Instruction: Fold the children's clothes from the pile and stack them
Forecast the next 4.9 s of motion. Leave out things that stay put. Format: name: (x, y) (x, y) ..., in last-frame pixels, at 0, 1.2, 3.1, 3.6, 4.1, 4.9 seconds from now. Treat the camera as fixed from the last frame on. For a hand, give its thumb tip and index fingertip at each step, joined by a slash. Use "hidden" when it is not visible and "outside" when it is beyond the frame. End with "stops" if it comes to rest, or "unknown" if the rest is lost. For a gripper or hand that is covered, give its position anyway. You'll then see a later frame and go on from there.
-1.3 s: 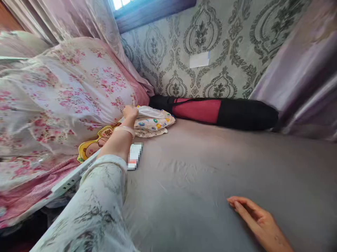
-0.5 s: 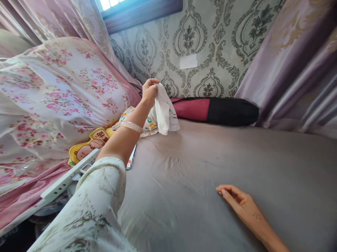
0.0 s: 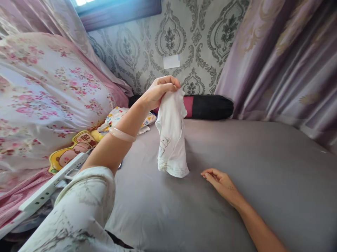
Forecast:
white baby shirt with bear print: (172, 134) (179, 152) (220, 125) (213, 132) (214, 134) (219, 144)
left hand: (177, 88)/(178, 85) (178, 118)/(177, 113) unknown
right hand: (205, 173)/(201, 175) (215, 136)/(214, 135) (262, 98)/(259, 102) (254, 100)/(252, 105) (248, 104)/(252, 107) (250, 120)/(245, 122)

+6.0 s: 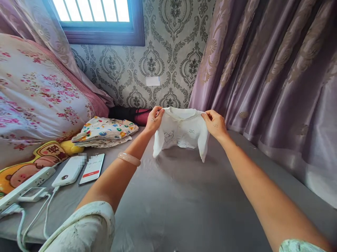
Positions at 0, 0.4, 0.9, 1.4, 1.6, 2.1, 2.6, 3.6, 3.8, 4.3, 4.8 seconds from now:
white baby shirt with bear print: (181, 131) (180, 153) (180, 197) (178, 192) (178, 185) (178, 170) (177, 170) (177, 166) stops
left hand: (165, 110)/(164, 112) (151, 118)/(151, 119) (161, 144)/(159, 147) (164, 151)/(163, 151) (165, 147)/(163, 148) (167, 140)/(165, 140) (169, 140)/(167, 143) (177, 141)/(177, 139) (188, 146)/(191, 147) (193, 149)/(195, 147) (194, 150)/(196, 148)
right hand: (201, 113)/(202, 117) (219, 130)/(217, 131) (198, 152)/(205, 156) (193, 158)/(195, 159) (192, 155)/(194, 155) (190, 145)/(192, 145) (186, 142)/(186, 144) (210, 152)/(212, 157) (211, 166)/(215, 169) (221, 157)/(217, 155) (231, 164)/(228, 163)

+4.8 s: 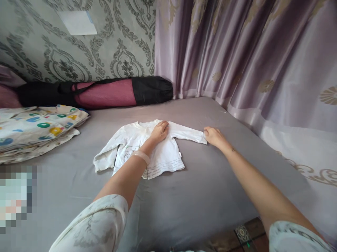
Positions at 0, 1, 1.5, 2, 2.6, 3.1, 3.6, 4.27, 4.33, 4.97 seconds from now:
left hand: (168, 127)/(170, 124) (173, 130)/(170, 123) (169, 131)/(169, 123) (172, 130)/(169, 123) (182, 136)/(180, 134) (185, 136)/(184, 135) (184, 135)/(184, 136) (193, 144)/(195, 138) (195, 146)/(197, 139) (198, 161)/(200, 153)
right hand: (206, 134)/(203, 133) (203, 128)/(203, 129) (168, 130)/(171, 124) (195, 130)/(193, 125) (203, 130)/(203, 131) (201, 123)/(200, 125) (202, 125)/(201, 126) (203, 127)/(201, 127) (200, 125)/(196, 125) (182, 130)/(180, 125)

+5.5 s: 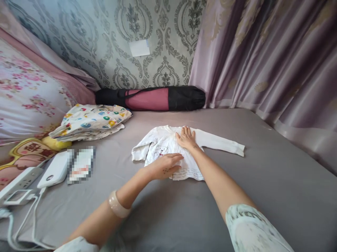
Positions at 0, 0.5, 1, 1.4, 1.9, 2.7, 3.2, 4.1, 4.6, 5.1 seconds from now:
left hand: (180, 167)/(185, 160) (132, 151)/(131, 148) (141, 151)/(136, 150) (128, 141)/(130, 139) (120, 148)/(127, 144) (121, 134)/(120, 134) (119, 137)/(119, 136) (141, 137)/(140, 132) (134, 136)/(136, 133) (136, 138)/(137, 135)
right hand: (176, 133)/(182, 128) (175, 131)/(179, 125) (157, 132)/(161, 128) unknown

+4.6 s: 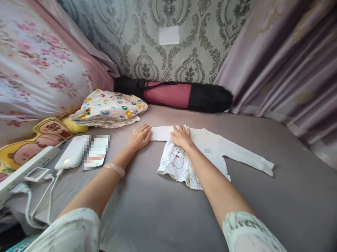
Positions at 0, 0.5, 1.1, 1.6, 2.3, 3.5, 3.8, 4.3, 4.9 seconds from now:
left hand: (151, 132)/(152, 128) (152, 135)/(153, 131) (156, 139)/(156, 135) (166, 178)/(161, 166) (165, 166)/(162, 159) (179, 147)/(183, 143) (184, 157)/(185, 147) (179, 182)/(189, 176) (184, 184)/(187, 178)
right hand: (171, 132)/(174, 127) (169, 132)/(172, 125) (211, 155)/(211, 146) (226, 164)/(224, 152) (229, 193)/(226, 177) (203, 149)/(202, 141) (199, 158)/(199, 147) (202, 203)/(194, 182) (196, 189)/(193, 184)

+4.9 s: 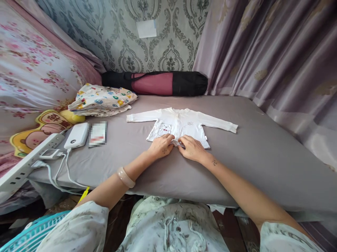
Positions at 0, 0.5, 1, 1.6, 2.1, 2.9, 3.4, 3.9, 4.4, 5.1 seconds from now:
white baby shirt with bear print: (178, 127) (177, 126) (178, 126) (179, 128) (179, 128) (179, 128) (179, 128) (180, 130) (180, 130) (187, 122)
left hand: (171, 144)/(174, 141) (177, 141)/(175, 143) (172, 145)/(173, 147) (169, 131)/(165, 124) (171, 131)/(168, 124) (173, 127)/(169, 120) (173, 127)/(169, 120) (177, 117)/(172, 118) (197, 121)/(199, 116) (202, 124)/(200, 113)
right hand: (180, 145)/(178, 144) (185, 133)/(184, 136) (178, 144)/(178, 148) (170, 145)/(167, 137) (185, 133)/(187, 126) (183, 125)/(185, 120) (211, 113)/(210, 111) (233, 124)/(235, 125) (229, 120)/(231, 122) (228, 97)/(229, 102)

